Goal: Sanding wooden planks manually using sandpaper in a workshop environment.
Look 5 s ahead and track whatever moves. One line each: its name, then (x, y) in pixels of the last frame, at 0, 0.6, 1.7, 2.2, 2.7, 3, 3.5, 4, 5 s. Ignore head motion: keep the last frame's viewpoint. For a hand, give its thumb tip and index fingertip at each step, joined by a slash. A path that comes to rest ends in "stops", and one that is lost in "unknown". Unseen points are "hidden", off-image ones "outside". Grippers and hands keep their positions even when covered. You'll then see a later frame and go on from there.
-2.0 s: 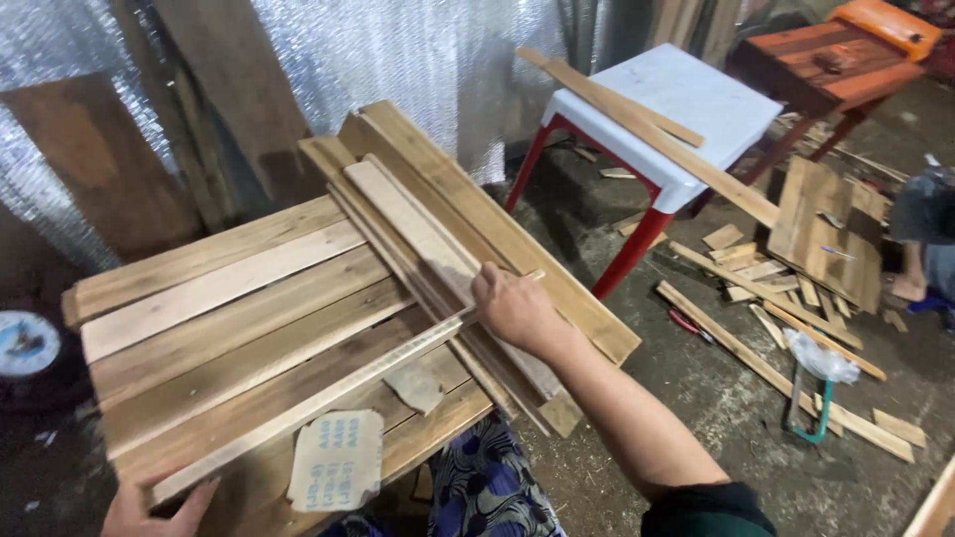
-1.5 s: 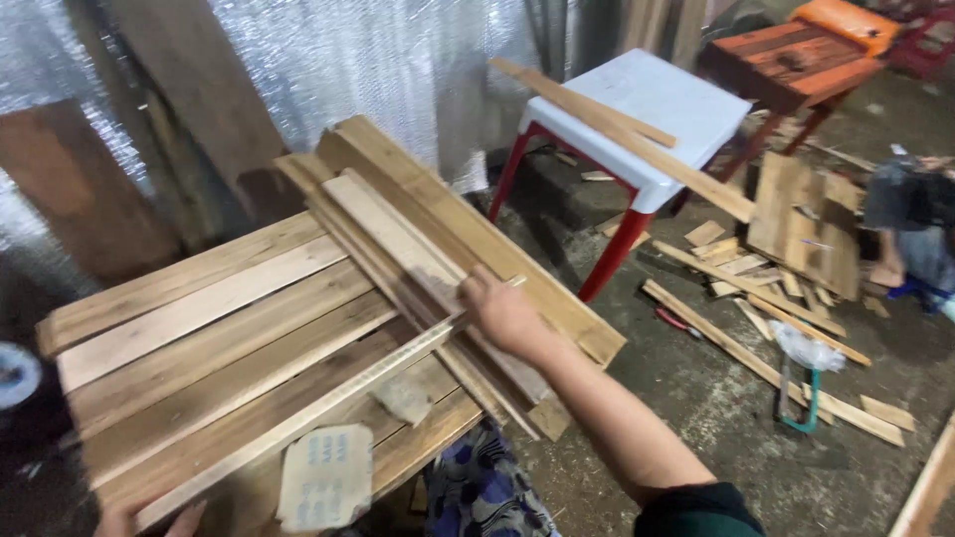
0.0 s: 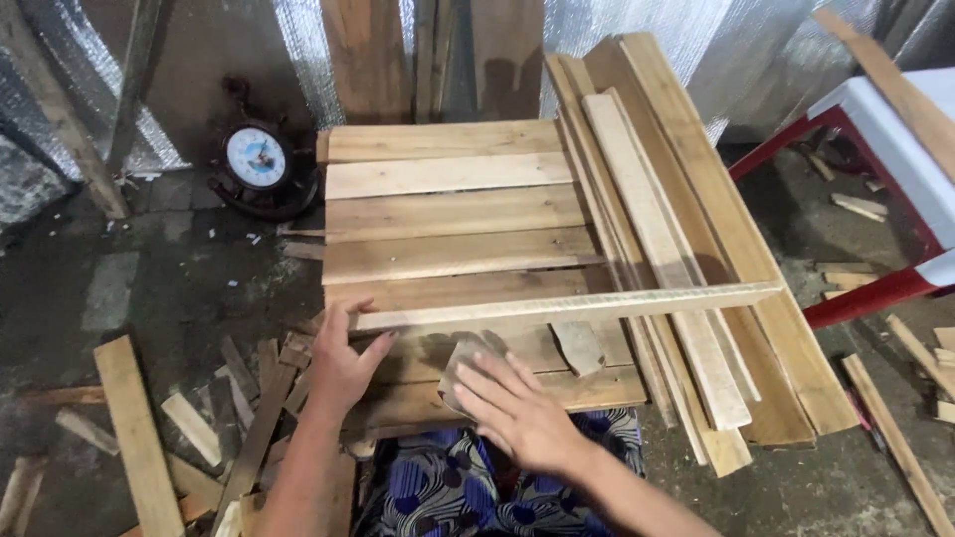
long pale wooden plank: (567, 307) (559, 302) (554, 306) (559, 305) (567, 303) (563, 300) (559, 302) (566, 303) (540, 281)
sandpaper sheet with blue print on its back: (475, 376) (461, 311) (596, 298) (566, 286) (598, 292) (586, 298) (608, 283) (734, 290) (760, 248)
left hand: (389, 335)/(372, 302) (391, 334)/(357, 280) (381, 318)/(380, 321) (408, 334)/(394, 323) (431, 367)/(412, 307) (430, 364)/(408, 304) (426, 363)/(408, 305) (427, 367)/(410, 310) (405, 327)/(388, 309)
right hand: (470, 421)/(458, 387) (432, 331)/(419, 300) (566, 317)/(557, 281) (563, 320)/(536, 293) (578, 313)/(573, 281) (554, 336)/(560, 317) (593, 292)/(580, 278) (695, 286)/(692, 274) (708, 249)/(709, 221)

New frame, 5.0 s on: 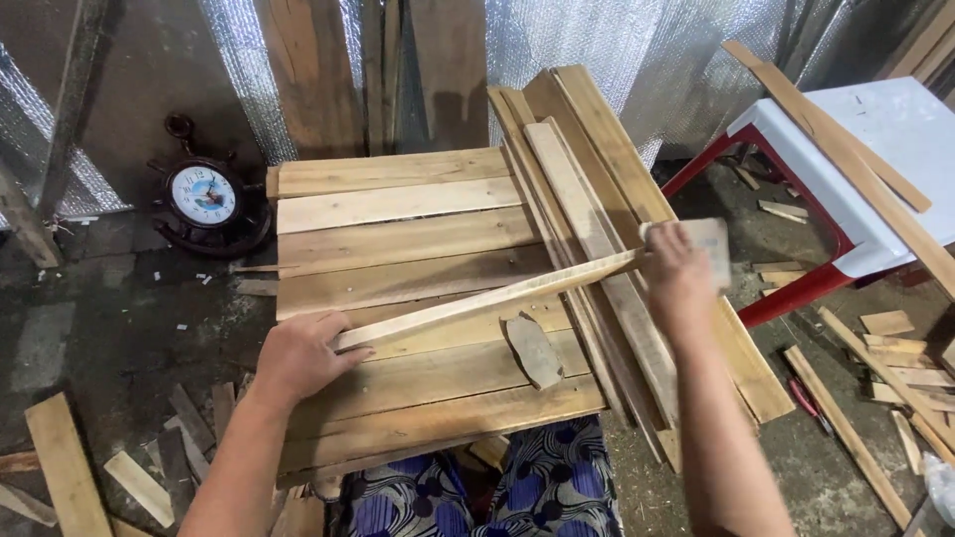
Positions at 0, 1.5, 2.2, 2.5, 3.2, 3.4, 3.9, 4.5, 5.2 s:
long pale wooden plank: (492, 300) (516, 319) (500, 321) (503, 323) (507, 321) (489, 329) (473, 334) (485, 353) (491, 349)
sandpaper sheet with blue print on its back: (689, 255) (509, 307) (521, 323) (521, 328) (522, 305) (484, 328) (664, 291) (701, 288) (631, 296)
left hand: (362, 356)/(343, 339) (385, 397)/(358, 331) unknown
right hand: (643, 259)/(641, 233) (480, 347)/(457, 329) (488, 360)/(472, 326) (492, 365)/(479, 329) (498, 345)/(486, 305) (455, 389)/(440, 365) (624, 290)/(628, 263) (656, 300)/(649, 272) (604, 311)/(590, 289)

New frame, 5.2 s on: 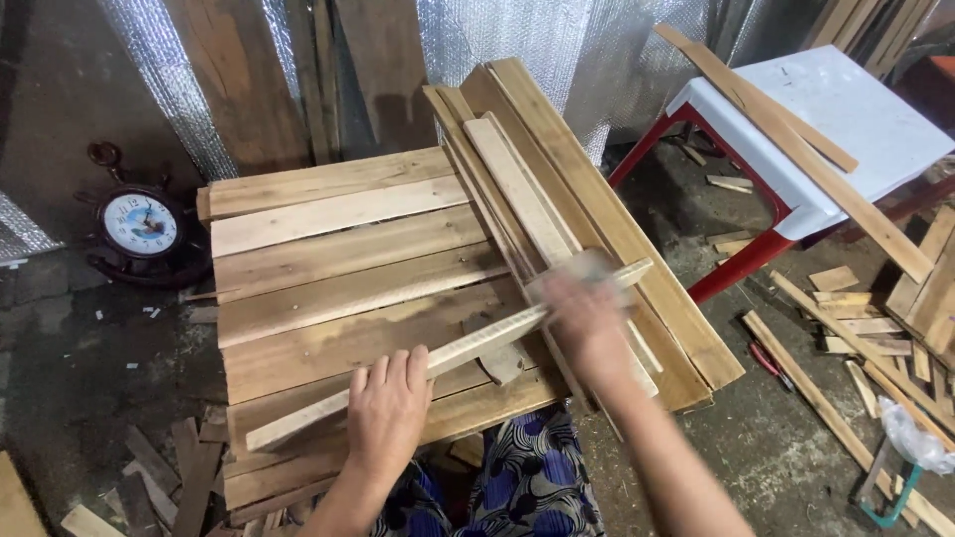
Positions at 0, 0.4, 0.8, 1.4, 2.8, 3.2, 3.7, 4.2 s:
long pale wooden plank: (455, 354) (448, 336) (447, 334) (450, 334) (425, 314) (449, 291) stops
sandpaper sheet with blue print on its back: (582, 286) (631, 277) (626, 291) (658, 282) (632, 247) (468, 316) (460, 360) (460, 360)
left hand: (431, 371)/(417, 349) (430, 379)/(400, 331) (426, 379)/(401, 332) (423, 382)/(401, 331) (410, 335)/(390, 324) (404, 321)/(385, 310) (396, 324)/(354, 321) (392, 327)/(373, 304)
right hand: (560, 303)/(543, 283) (662, 262)/(653, 255) (583, 304)/(581, 276) (633, 297)/(630, 276) (589, 253)/(590, 229) (437, 363)/(420, 333) (335, 527)/outside unknown

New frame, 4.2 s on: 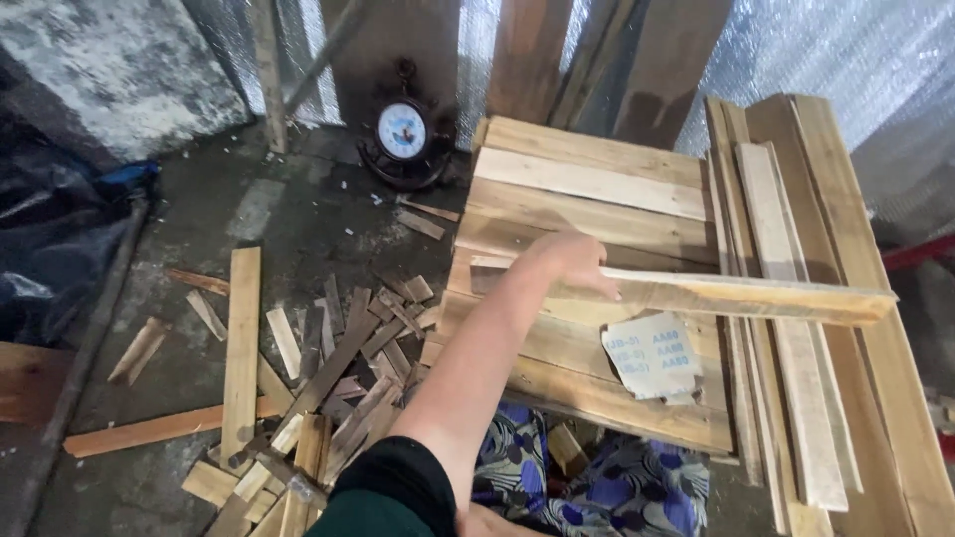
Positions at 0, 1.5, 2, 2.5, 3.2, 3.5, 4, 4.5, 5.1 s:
long pale wooden plank: (679, 292) (673, 303) (658, 327) (659, 329) (667, 328) (673, 328) (672, 331) (670, 333) (672, 324)
sandpaper sheet with blue print on its back: (652, 357) (652, 357) (652, 357) (663, 362) (797, 347) (556, 329) (808, 349) (512, 324) (816, 331)
left hand: (620, 297)/(598, 271) (627, 318)/(601, 297) (610, 358)/(605, 299) (606, 353)/(609, 293) (525, 352)/(516, 286) (521, 346)/(517, 287) (437, 523)/(446, 508) (528, 398)/(522, 362) (508, 351)/(498, 290)

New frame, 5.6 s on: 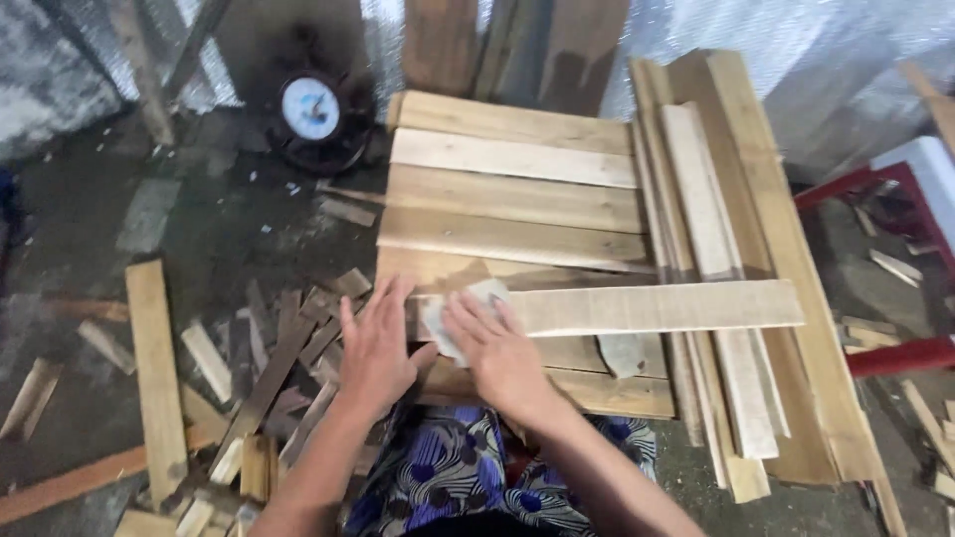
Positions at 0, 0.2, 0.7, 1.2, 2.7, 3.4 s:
long pale wooden plank: (604, 310) (594, 309) (594, 306) (585, 306) (660, 247) (642, 241)
sandpaper sheet with blue print on its back: (469, 319) (610, 301) (618, 296) (671, 290) (868, 401) (817, 290)
left hand: (434, 355)/(408, 280) (439, 350)/(413, 282) (444, 347)/(410, 281) (431, 344)/(408, 288) (519, 142)/(540, 121) (591, 258)/(613, 194)
right hand: (479, 353)/(444, 315) (625, 336)/(592, 297) (614, 325)/(611, 278) (671, 315)/(660, 290) (886, 402)/(868, 405) (819, 338)/(911, 273)

